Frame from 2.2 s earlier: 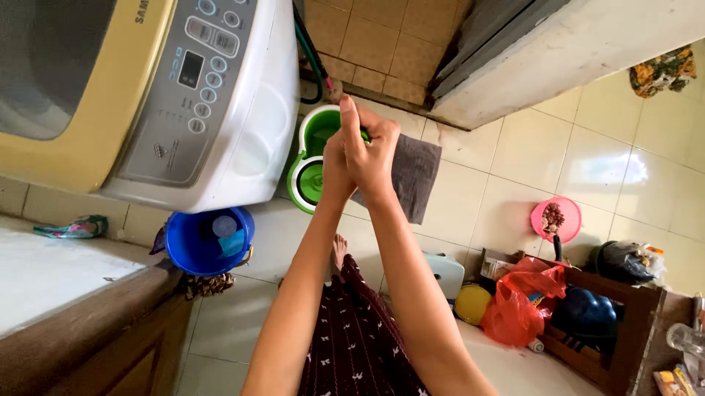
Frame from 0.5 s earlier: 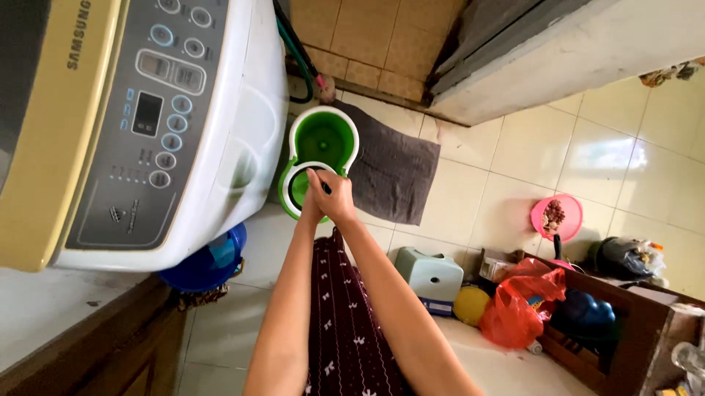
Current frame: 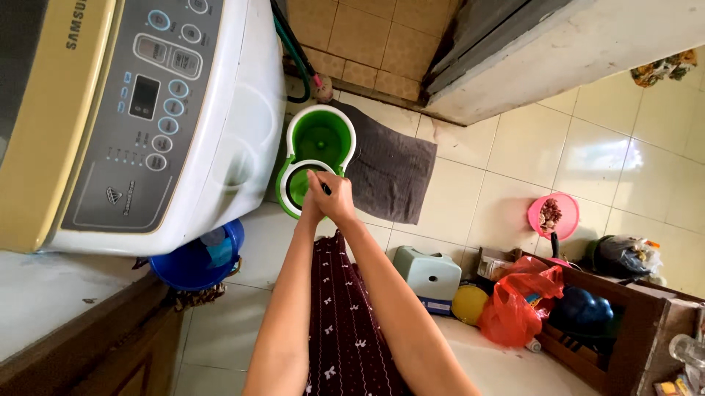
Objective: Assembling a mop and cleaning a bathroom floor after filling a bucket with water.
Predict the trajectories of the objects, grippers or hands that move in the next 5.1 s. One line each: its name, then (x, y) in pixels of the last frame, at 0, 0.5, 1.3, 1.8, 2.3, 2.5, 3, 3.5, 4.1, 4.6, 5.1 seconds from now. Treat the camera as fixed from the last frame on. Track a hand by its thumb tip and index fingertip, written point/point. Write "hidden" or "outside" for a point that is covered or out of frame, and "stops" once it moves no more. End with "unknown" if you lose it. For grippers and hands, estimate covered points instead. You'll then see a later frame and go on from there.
green spin mop with metal handle: (315, 189) (315, 191) (334, 221) (327, 200) (327, 190) (328, 188) (319, 186) (317, 190) (319, 191) (326, 191) (334, 199)
left hand: (319, 163)/(339, 150) (342, 179)/(345, 160) (385, 181)/(370, 178) (358, 169)/(354, 163) (357, 171)/(352, 164) (352, 173)/(347, 168) (338, 188)/(336, 178) (331, 183)/(338, 180) (340, 185)/(342, 177) (337, 176)/(348, 168) (376, 165)/(365, 153)
right hand: (309, 173)/(313, 176) (310, 180)/(314, 181) (363, 157)/(359, 195) (338, 148)/(342, 172) (345, 147)/(344, 170) (340, 153)/(341, 171) (323, 169)/(327, 174) (313, 176)/(321, 185) (320, 175)/(328, 186) (329, 176)/(335, 187) (355, 150)/(354, 176)

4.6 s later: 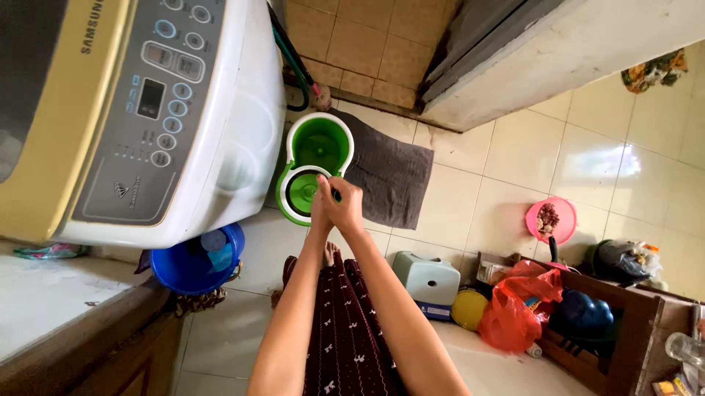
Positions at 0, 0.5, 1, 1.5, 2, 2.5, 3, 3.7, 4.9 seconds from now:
green spin mop with metal handle: (319, 195) (322, 197) (323, 205) (323, 190) (326, 181) (317, 189) (311, 194) (312, 199) (333, 186)
left hand: (331, 181)/(342, 173) (363, 165)/(353, 155) (363, 167)/(352, 159) (350, 154)/(352, 143) (356, 155)/(355, 147) (339, 179)/(335, 173) (326, 194)/(323, 186) (330, 200)/(329, 193) (357, 162)/(345, 151)
right hand: (320, 178)/(326, 189) (338, 146)/(338, 172) (344, 144)/(337, 173) (341, 134)/(340, 168) (346, 129)/(348, 156) (317, 159)/(322, 174) (305, 182)/(313, 188) (301, 195)/(310, 198) (306, 156)/(330, 166)

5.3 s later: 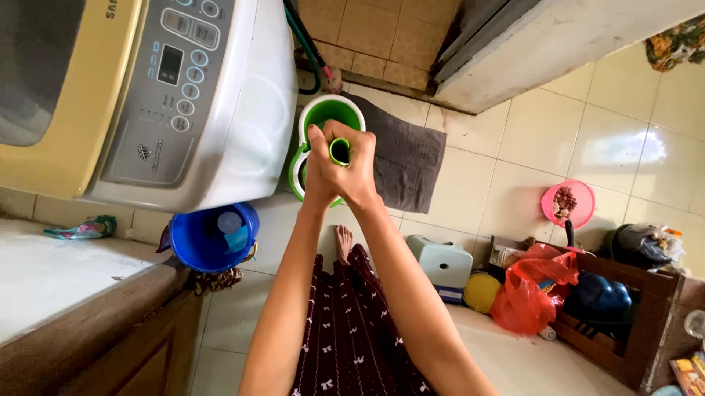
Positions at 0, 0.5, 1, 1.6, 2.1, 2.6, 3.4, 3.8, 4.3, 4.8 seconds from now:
green spin mop with metal handle: (329, 162) (321, 160) (320, 173) (326, 173) (332, 168) (337, 134) (319, 138) (315, 148) (311, 154) (320, 166)
left hand: (357, 156)/(347, 149) (343, 156)/(337, 160) (323, 175)/(332, 176) (345, 176)/(342, 173) (353, 173)/(350, 168) (367, 124)/(359, 124) (357, 119)/(343, 115) (345, 133)/(334, 126) (329, 148)/(322, 148) (327, 169)/(328, 163)
right hand: (314, 132)/(327, 153) (316, 138)/(326, 155) (309, 168)/(313, 173) (325, 154)/(329, 164) (336, 151)/(341, 163) (329, 77)/(347, 108) (296, 68)/(323, 105) (290, 99)/(310, 122) (290, 126)/(307, 145) (305, 160)/(309, 163)

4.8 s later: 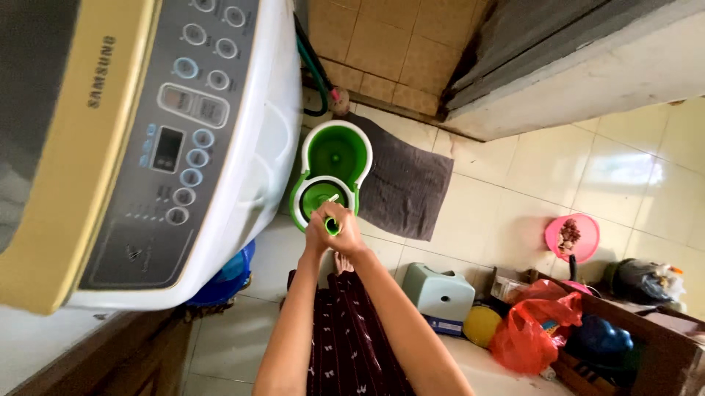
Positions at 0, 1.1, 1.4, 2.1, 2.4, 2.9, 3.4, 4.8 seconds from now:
green spin mop with metal handle: (328, 211) (330, 214) (331, 215) (333, 228) (337, 232) (345, 240) (346, 249) (366, 192)
left hand: (334, 209)/(336, 201) (336, 215)/(330, 207) (340, 216)/(331, 203) (351, 213)/(342, 197) (354, 215)/(342, 195) (356, 220)/(344, 199) (356, 225)/(344, 210) (400, 169)/(376, 167)
right hand: (315, 214)/(319, 216) (323, 214)/(330, 219) (324, 209)/(335, 222) (323, 205)/(342, 225) (325, 209)/(347, 233) (334, 234)/(357, 258) (346, 252)/(372, 278) (351, 199)/(393, 180)

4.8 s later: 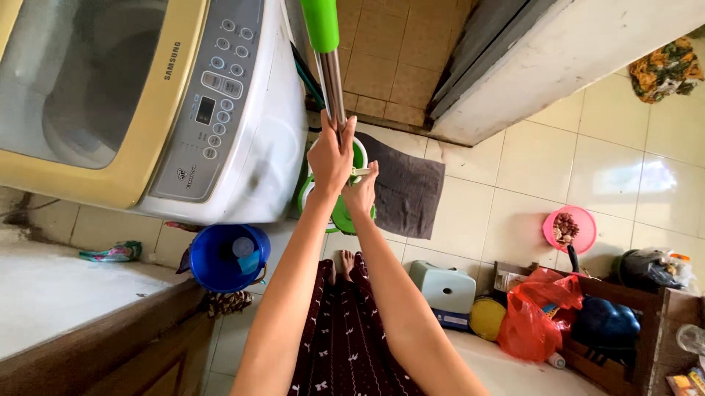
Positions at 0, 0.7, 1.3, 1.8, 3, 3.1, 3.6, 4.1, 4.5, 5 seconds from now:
green spin mop with metal handle: (344, 160) (341, 143) (342, 144) (366, 120) outside outside outside outside outside outside
left hand: (352, 119)/(339, 123) (357, 102)/(341, 100) (362, 113)/(346, 110) (392, 89)/(378, 87) outside outside outside outside outside outside
right hand: (339, 178)/(373, 162) (330, 156)/(366, 142) (334, 151)/(348, 137) (351, 133)/(362, 119) outside outside outside outside outside outside

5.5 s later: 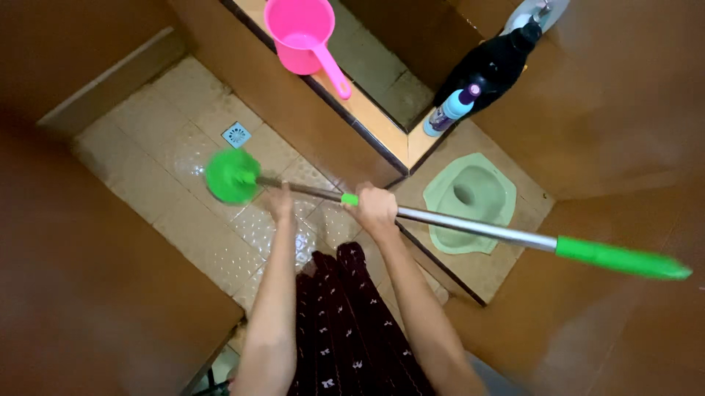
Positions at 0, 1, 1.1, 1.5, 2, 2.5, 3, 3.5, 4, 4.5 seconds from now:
green spin mop with metal handle: (369, 204) (379, 207) (376, 204) (374, 198) (368, 205) (362, 224) (366, 204) (362, 186) (317, 175) (304, 182)
left hand: (292, 174)/(286, 181) (258, 131)/(284, 143) (233, 116)/(258, 127) (206, 99)/(244, 113) (191, 126)/(224, 122) (196, 157)/(226, 156) (286, 172)/(282, 171) (293, 171)/(300, 173) (267, 157)/(277, 158) (286, 165)/(292, 168)
right hand: (343, 206)/(361, 201) (323, 172)/(332, 173) (323, 174)/(332, 174) (324, 178)/(335, 175) (320, 190)/(328, 184) (311, 202)/(322, 201) (307, 190)/(310, 178) (333, 189)/(348, 180) (313, 174)/(315, 170) (305, 187)/(306, 180)

